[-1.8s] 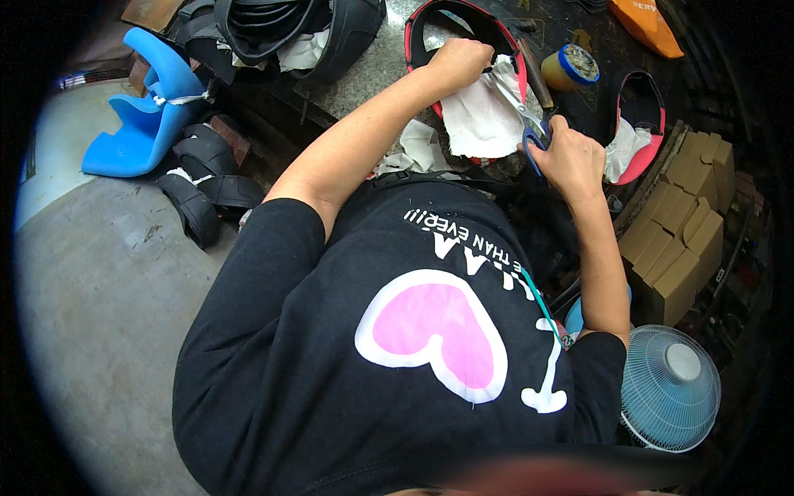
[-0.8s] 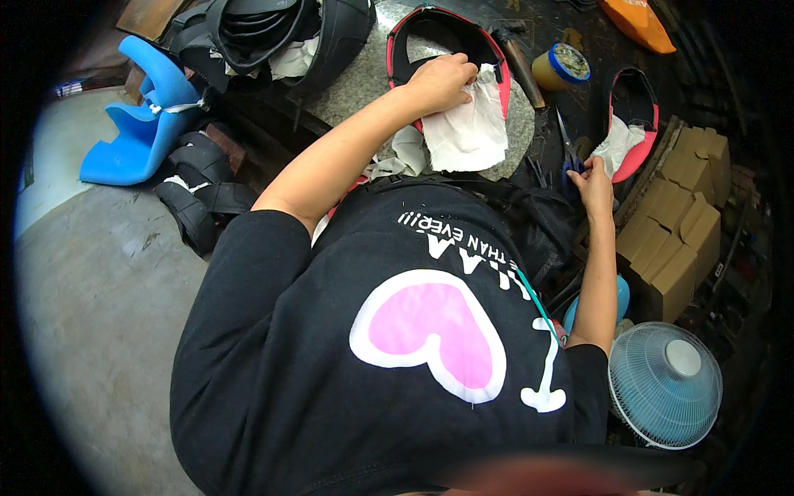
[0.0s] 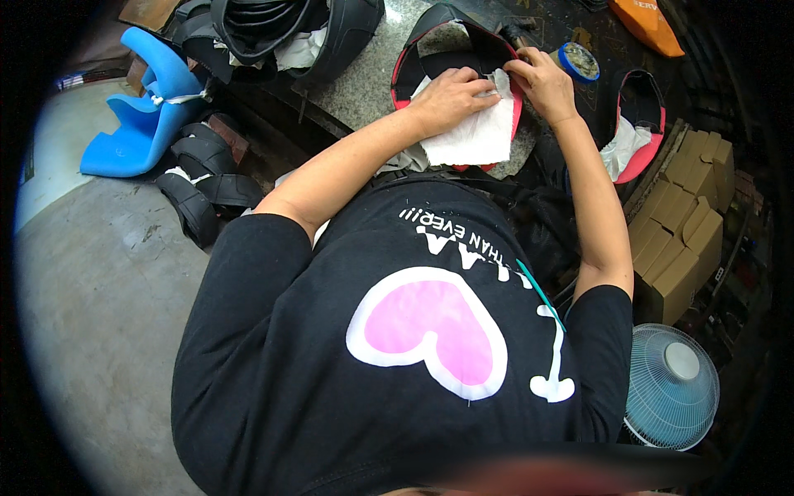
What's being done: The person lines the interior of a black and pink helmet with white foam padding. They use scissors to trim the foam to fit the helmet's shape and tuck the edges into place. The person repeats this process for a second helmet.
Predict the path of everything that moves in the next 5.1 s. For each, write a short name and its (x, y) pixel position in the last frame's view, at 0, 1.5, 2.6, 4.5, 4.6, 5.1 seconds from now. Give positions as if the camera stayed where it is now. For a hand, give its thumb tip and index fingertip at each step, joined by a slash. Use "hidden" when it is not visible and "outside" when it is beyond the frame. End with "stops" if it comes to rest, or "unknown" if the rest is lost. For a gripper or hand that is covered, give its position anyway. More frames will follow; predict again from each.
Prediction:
black and pink helmet shell: (457, 72) (468, 83) (472, 77) stops
white foam lining sheet: (469, 129) (469, 134) (467, 123) (492, 129) stops
blue-handled scissors: hidden hidden (575, 162) (548, 142) (539, 133) (522, 127)
left hand: (476, 107)/(497, 97) (487, 66)/(486, 66) (505, 77)/(497, 71) (502, 70)/(498, 63) stops
right hand: (515, 74)/(509, 64) (497, 66)/(502, 62) (476, 121)/(473, 114) (553, 172)/(573, 164) (535, 156)/(564, 155) (524, 150)/(548, 144)

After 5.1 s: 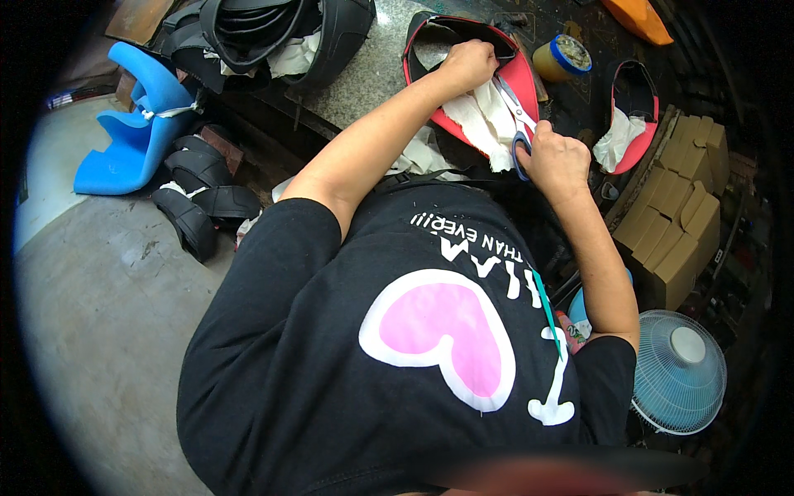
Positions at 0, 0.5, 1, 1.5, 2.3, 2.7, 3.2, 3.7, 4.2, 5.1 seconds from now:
black and pink helmet shell: (471, 77) (473, 76) (455, 81) (449, 79) (456, 82) (456, 83) (456, 83) (456, 83) (461, 83) (461, 87)
white foam lining sheet: (484, 123) (488, 125) (472, 123) (465, 120) (481, 124) (482, 124) (484, 128) (476, 130) stops
blue-handled scissors: (520, 124) (526, 127) (570, 141) (579, 152) stops
left hand: (498, 61)/(489, 58) (493, 57)/(487, 55) (480, 60)/(473, 57) (473, 58)/(470, 58) (482, 86)/(484, 72) (482, 87)/(492, 74) (485, 87)/(500, 81) (482, 77)/(489, 65) (490, 87)/(491, 71) (493, 89)/(488, 81)
right hand: (522, 146)/(545, 139) (526, 137)/(547, 148) (569, 151)/(582, 148) (477, 79)/(492, 79) (502, 87)/(510, 81) (511, 70)/(520, 68) (527, 57)/(525, 51) (500, 104)/(505, 99) (499, 100)/(502, 100) (521, 82)/(524, 84)

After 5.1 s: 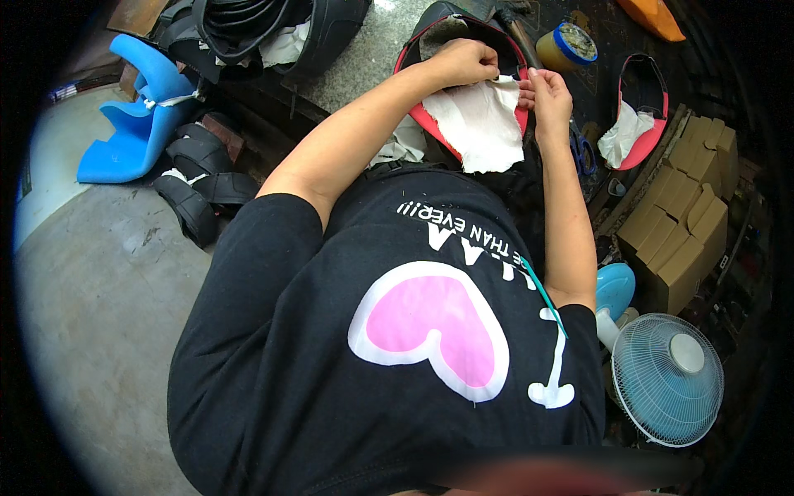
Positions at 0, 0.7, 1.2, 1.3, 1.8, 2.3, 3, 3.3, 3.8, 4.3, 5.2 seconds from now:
left hand: (495, 77)/(489, 69) (490, 65)/(491, 56) (489, 69)/(500, 67) (490, 74)/(502, 72) (498, 82)/(500, 70) (495, 67)/(503, 53) (502, 74)/(508, 60) (509, 67)/(505, 57) stops
right hand: (524, 71)/(527, 72) (514, 65)/(514, 61) (516, 89)/(513, 80) (516, 91)/(513, 83) (511, 80)/(512, 79) (517, 74)/(523, 77) (517, 78)/(519, 84) (518, 76)/(521, 81) (520, 70)/(533, 72) (510, 97)/(513, 88) (529, 81)/(529, 72)

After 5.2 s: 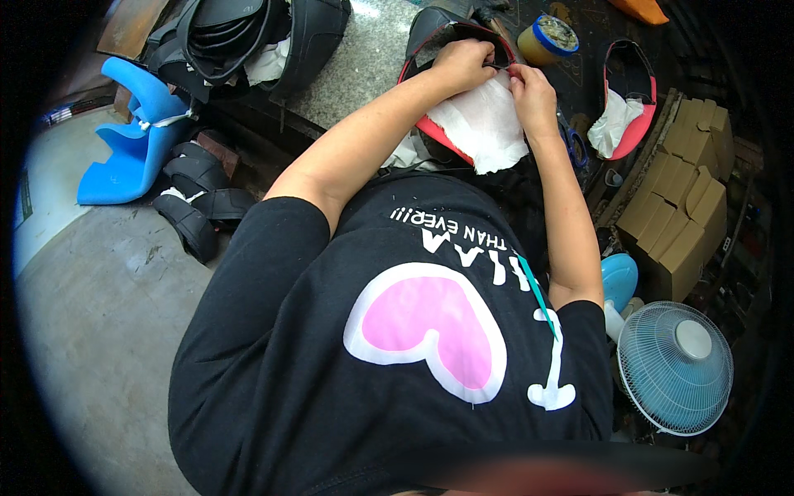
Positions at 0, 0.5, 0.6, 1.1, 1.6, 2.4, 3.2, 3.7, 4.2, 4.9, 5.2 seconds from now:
black and pink helmet shell: (457, 77) (459, 75) (459, 76) (457, 76) (454, 75) (453, 74) (465, 58) (464, 58) (465, 59) stops
white foam lining sheet: (481, 122) (483, 123) (481, 123) (479, 123) (478, 124) (480, 128) (487, 103) (483, 101) (497, 91) (497, 83) (499, 81)
left hand: (493, 70)/(486, 58) (490, 69)/(486, 57) (487, 71)/(486, 59) (483, 62)/(481, 57) (483, 68)/(483, 59) (482, 81)/(481, 64) (423, 59)/(436, 53) (439, 88)/(445, 69) (450, 77)/(445, 71) (458, 86)/(455, 62) (471, 74)/(467, 61)
right hand: (513, 77)/(513, 69) (502, 71)/(515, 69) (499, 70)/(515, 69) (490, 75)/(515, 68) (488, 72)/(515, 63) (504, 85)/(497, 76) (518, 45)/(520, 28) (490, 72)/(473, 55) (461, 85)/(464, 69) (499, 54)/(482, 60) (494, 57)/(479, 64)

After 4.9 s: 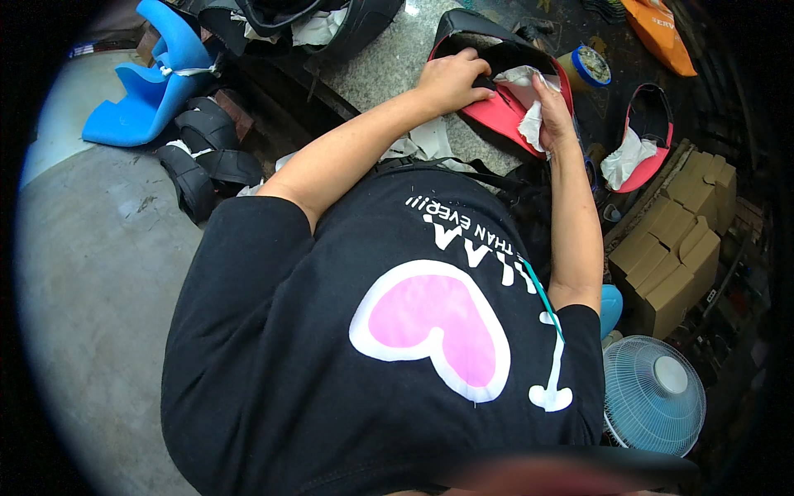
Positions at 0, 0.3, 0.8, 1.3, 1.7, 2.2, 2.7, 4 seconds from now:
left hand: (490, 94)/(492, 70) (505, 85)/(503, 73) (474, 95)/(470, 82) (480, 105)/(477, 92) (476, 96)/(466, 85) (471, 88)/(468, 82) (481, 92)/(478, 84) (480, 88)/(477, 83)
right hand: (534, 73)/(516, 75) (529, 74)/(512, 78) (498, 101)/(496, 94) (525, 84)/(515, 101) (529, 83)/(517, 101) (526, 88)/(515, 105) (515, 103)/(504, 99) (506, 108)/(488, 95)

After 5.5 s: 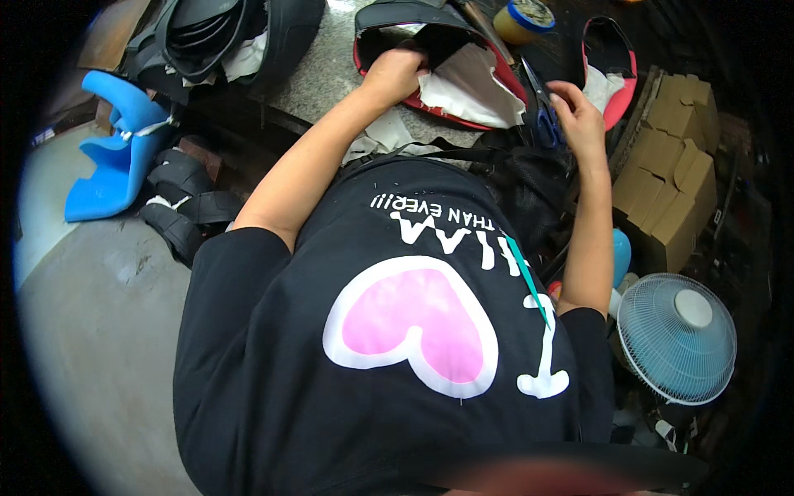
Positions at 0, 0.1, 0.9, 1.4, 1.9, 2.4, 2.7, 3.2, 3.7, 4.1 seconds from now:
white foam lining sheet: (471, 89) (470, 89) (473, 88) (470, 86) (478, 81) (472, 83) (470, 80) (458, 73) (460, 64) (474, 68)
blue-handled scissors: (545, 112) (545, 112) (540, 120) (496, 107) (505, 115) (496, 109) (480, 105) (479, 72) (476, 37) (498, 104)
left hand: (427, 73)/(424, 63) (428, 73)/(425, 64) (443, 72)/(443, 68) (433, 65)/(433, 62) (439, 64)/(437, 60) (436, 55)/(431, 52) (437, 55)/(431, 52) (417, 54)/(425, 42) (433, 68)/(431, 58) (422, 59)/(422, 56)
right hand: (543, 106)/(542, 95) (558, 132)/(566, 124) (543, 139)/(551, 122) (509, 126)/(526, 111) (518, 136)/(533, 121) (510, 131)/(524, 113) (495, 124)/(509, 109) (469, 112)/(498, 79) (468, 51)/(491, 44) (515, 120)/(530, 102)

